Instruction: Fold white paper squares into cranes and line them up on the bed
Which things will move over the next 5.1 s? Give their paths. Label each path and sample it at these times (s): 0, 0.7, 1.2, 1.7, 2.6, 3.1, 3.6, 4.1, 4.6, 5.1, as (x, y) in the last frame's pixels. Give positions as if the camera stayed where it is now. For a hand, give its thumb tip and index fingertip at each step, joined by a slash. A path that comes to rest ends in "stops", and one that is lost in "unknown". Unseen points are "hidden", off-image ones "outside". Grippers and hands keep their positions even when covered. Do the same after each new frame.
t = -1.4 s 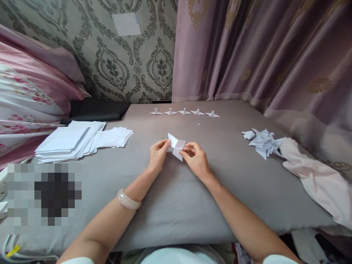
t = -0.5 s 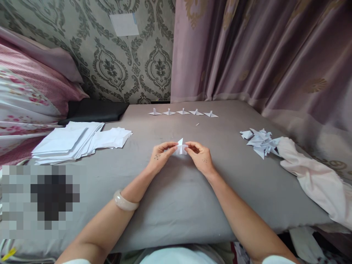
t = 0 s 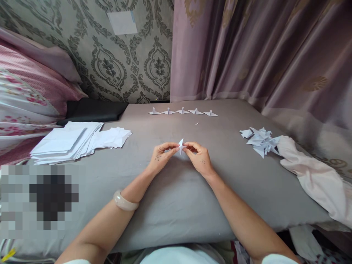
partly folded white paper crane: (181, 147) (181, 149) (180, 155) (180, 153) (182, 147) (183, 149) (180, 149) (180, 150) (179, 155) (178, 156)

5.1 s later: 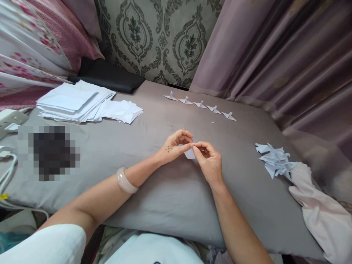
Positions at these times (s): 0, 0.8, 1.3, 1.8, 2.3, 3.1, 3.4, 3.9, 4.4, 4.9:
partly folded white paper crane: (190, 152) (194, 152) (196, 147) (196, 144) (196, 144) (192, 142) (192, 141) (195, 141) stops
left hand: (195, 145)/(193, 139) (198, 151)/(195, 152) (197, 149)/(194, 151) (194, 146)/(195, 147) stops

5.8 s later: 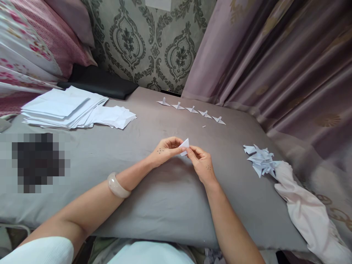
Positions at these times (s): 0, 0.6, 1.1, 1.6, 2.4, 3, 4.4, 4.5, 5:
partly folded white paper crane: (185, 147) (181, 151) (182, 147) (179, 152) (180, 150) (180, 149) (185, 150) (185, 149) (187, 144)
left hand: (187, 149)/(186, 147) (185, 148)/(182, 151) (177, 147)/(180, 150) (174, 152)/(179, 150) (176, 146)/(176, 148) (176, 146)/(177, 147) (185, 149)/(184, 146) stops

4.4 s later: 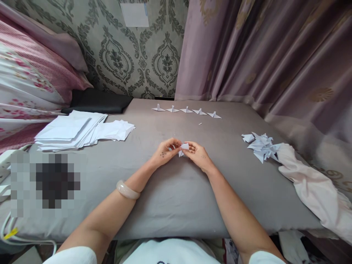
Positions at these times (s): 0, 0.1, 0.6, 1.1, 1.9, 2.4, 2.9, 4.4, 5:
left hand: (182, 148)/(182, 146) (183, 148)/(182, 144) (182, 146)/(181, 143) (182, 147)/(181, 146) (176, 156)/(178, 154) (177, 150)/(176, 151) (176, 151)/(175, 152) (179, 144)/(178, 145) (181, 145)/(178, 137)
right hand: (182, 149)/(183, 144) (182, 149)/(182, 145) (182, 147)/(182, 144) (184, 145)/(184, 145) (186, 155)/(181, 153) (184, 150)/(183, 153) (183, 149)/(184, 152) (189, 147)/(187, 146) (187, 144)/(187, 145)

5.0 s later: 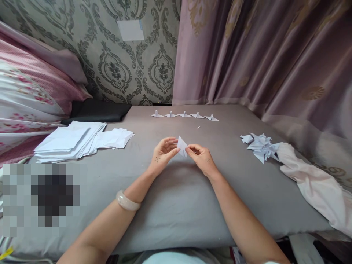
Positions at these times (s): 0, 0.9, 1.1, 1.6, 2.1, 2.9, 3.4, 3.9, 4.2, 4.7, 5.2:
partly folded white paper crane: (182, 147) (181, 151) (181, 152) (182, 153) (179, 152) (180, 155) (181, 156) (182, 156) (182, 157) (183, 156) (181, 152)
left hand: (180, 150)/(176, 142) (179, 151)/(179, 146) (180, 152)/(181, 146) (181, 153)/(181, 148) (181, 152)/(180, 150) (185, 156)/(184, 154) (185, 158)/(185, 156) (184, 156)/(182, 153) (183, 155)/(180, 155) (183, 155)/(180, 154) (181, 151)/(178, 147)
right hand: (186, 149)/(186, 150) (182, 152)/(182, 151) (182, 153)/(181, 151) (182, 154)/(181, 153) (182, 153)/(181, 151) (184, 150)/(184, 150) (184, 153)/(182, 146) (186, 153)/(182, 150) (187, 154)/(184, 154) (186, 151)/(187, 149) (191, 144)/(189, 143)

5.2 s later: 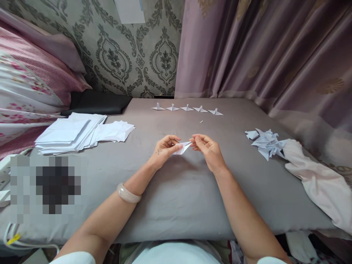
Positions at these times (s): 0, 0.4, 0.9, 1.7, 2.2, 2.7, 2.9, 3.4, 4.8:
left hand: (183, 146)/(180, 142) (183, 145)/(180, 141) (184, 147)/(183, 149) (174, 151)/(178, 148) (175, 151)/(177, 152) (176, 148)/(176, 150) (176, 149)/(176, 151) (177, 149)/(177, 149) (180, 148)/(178, 151)
right hand: (194, 139)/(191, 138) (185, 145)/(185, 147) (184, 147)/(184, 148) (186, 152)/(182, 151) (184, 152)/(182, 153) (185, 150)/(184, 152) (184, 150)/(184, 153) (185, 150)/(185, 151) (184, 151)/(187, 144)

